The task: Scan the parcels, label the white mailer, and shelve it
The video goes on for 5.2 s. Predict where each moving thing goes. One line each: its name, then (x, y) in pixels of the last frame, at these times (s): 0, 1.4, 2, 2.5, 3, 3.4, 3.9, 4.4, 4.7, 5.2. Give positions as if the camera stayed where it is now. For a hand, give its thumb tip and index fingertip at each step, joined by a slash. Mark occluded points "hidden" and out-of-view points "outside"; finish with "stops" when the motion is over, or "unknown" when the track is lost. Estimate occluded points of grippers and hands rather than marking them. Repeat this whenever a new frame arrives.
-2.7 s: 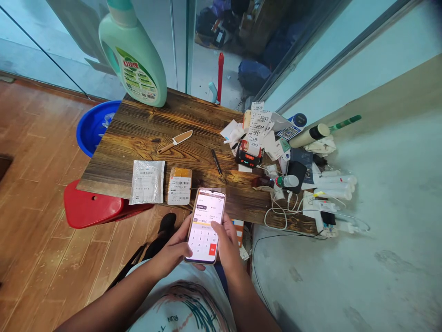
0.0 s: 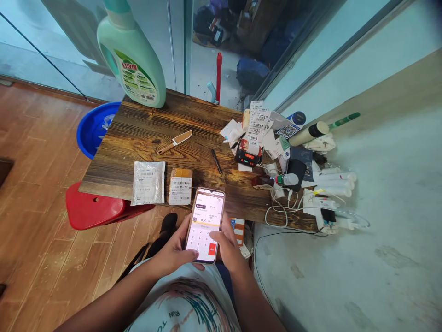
smartphone: (205, 225) (209, 226) (185, 219) (178, 215) (179, 215) (180, 216) (187, 216) (210, 199) stops
small brown taped box: (180, 186) (180, 186) (180, 186) (180, 186) (180, 186) (180, 186) (180, 186) (180, 186) (194, 173) (197, 173)
left hand: (201, 256)/(193, 206) (199, 260)/(201, 208) (176, 240)/(179, 206) (166, 235)/(173, 201) (168, 234)/(173, 200) (168, 235)/(174, 200) (179, 230)/(182, 199) (190, 207)/(181, 187) (189, 198)/(182, 180) (190, 196)/(185, 178)
right hand: (210, 232)/(211, 205) (210, 208)/(213, 199) (193, 227)/(192, 207) (175, 239)/(185, 199) (176, 240)/(186, 198) (185, 244)/(187, 201) (197, 231)/(193, 201) (221, 199)/(216, 192) (220, 203)/(218, 198) (203, 214)/(219, 196)

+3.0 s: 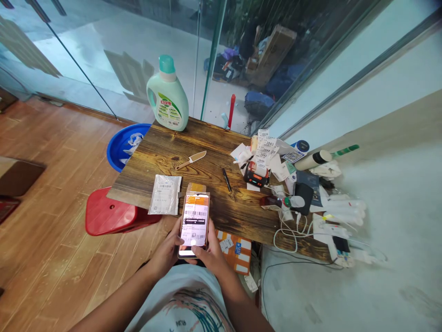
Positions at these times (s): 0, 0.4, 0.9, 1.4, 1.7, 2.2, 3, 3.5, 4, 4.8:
smartphone: (195, 225) (195, 226) (202, 227) (220, 215) stops
small brown taped box: (196, 187) (196, 187) (196, 187) (196, 187) (211, 189) (213, 188) (217, 184) (212, 178) (208, 178) (207, 176)
left hand: (184, 242)/(188, 211) (186, 242)/(190, 211) (194, 239)/(196, 211) (201, 220)/(195, 201) (201, 212)/(197, 194) (202, 209)/(199, 192) (204, 206)/(202, 190) (205, 206)/(201, 192) (201, 208)/(201, 201) (204, 208)/(202, 204)
right hand: (194, 247)/(201, 211) (200, 253)/(202, 213) (212, 241)/(207, 214) (230, 216)/(225, 208) (229, 220)/(227, 215) (212, 230)/(228, 213) stops

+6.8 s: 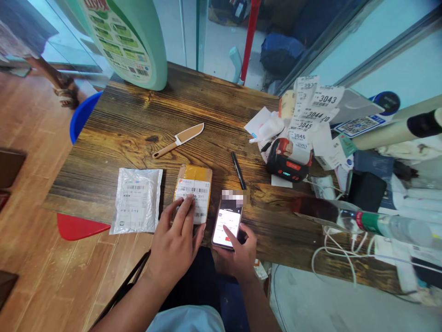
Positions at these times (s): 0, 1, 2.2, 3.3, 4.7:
left hand: (202, 223)/(195, 201) (203, 223)/(200, 198) (201, 224)/(204, 200) (200, 222)/(203, 204) (189, 232)/(184, 229)
right hand: (216, 245)/(223, 228) (214, 243)/(222, 226) (214, 243)/(223, 226) (216, 243)/(225, 227) (231, 237)/(238, 219)

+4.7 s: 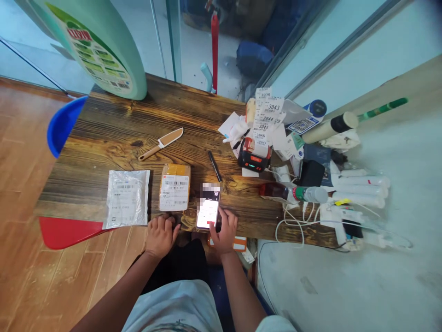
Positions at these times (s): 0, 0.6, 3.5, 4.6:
small brown taped box: (175, 187) (175, 187) (175, 187) (172, 166)
left hand: (177, 223)/(172, 221) (203, 218)/(206, 217) (176, 194)/(188, 195) (162, 188)/(177, 176)
right hand: (212, 221)/(218, 207) (240, 202)/(241, 193) unknown

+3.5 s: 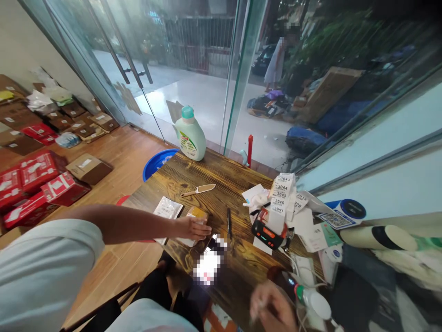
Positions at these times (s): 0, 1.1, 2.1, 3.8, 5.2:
smartphone: (209, 261) (214, 256) (149, 249) (143, 233) (145, 232)
small brown taped box: (194, 224) (197, 208) (194, 205) stops
left hand: (192, 231)/(201, 237) (186, 221)/(199, 216) (137, 231)/(163, 236) (150, 227)/(152, 223) (140, 214)/(154, 220)

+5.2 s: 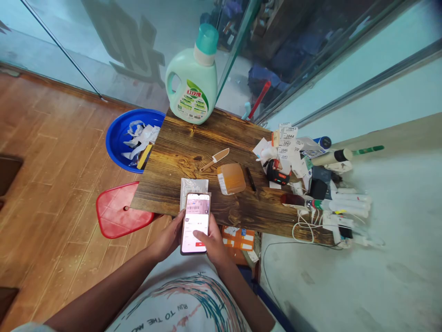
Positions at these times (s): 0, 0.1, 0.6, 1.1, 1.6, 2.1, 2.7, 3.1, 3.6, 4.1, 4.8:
smartphone: (195, 223) (195, 223) (197, 223) (200, 222) (203, 224) (202, 223) (199, 223) (199, 222) (199, 222) (199, 222) (222, 232)
left hand: (186, 211)/(198, 208) (186, 211)/(197, 207) (189, 210)/(200, 207) (187, 214)/(202, 211) (192, 220)/(204, 212) (193, 221)/(202, 209) (187, 235)/(198, 209) (188, 237)/(198, 207) (187, 239)/(198, 206) (186, 238)/(197, 207) (184, 228)/(187, 223)
right hand: (193, 231)/(198, 210) (192, 231)/(199, 209) (198, 230)/(200, 207) (199, 241)/(203, 209) (204, 222)/(206, 212) (208, 223)/(204, 210) (207, 231)/(202, 214) (197, 229)/(201, 212) (197, 233)/(201, 211) (206, 227)/(201, 210) (234, 243)/(221, 220)

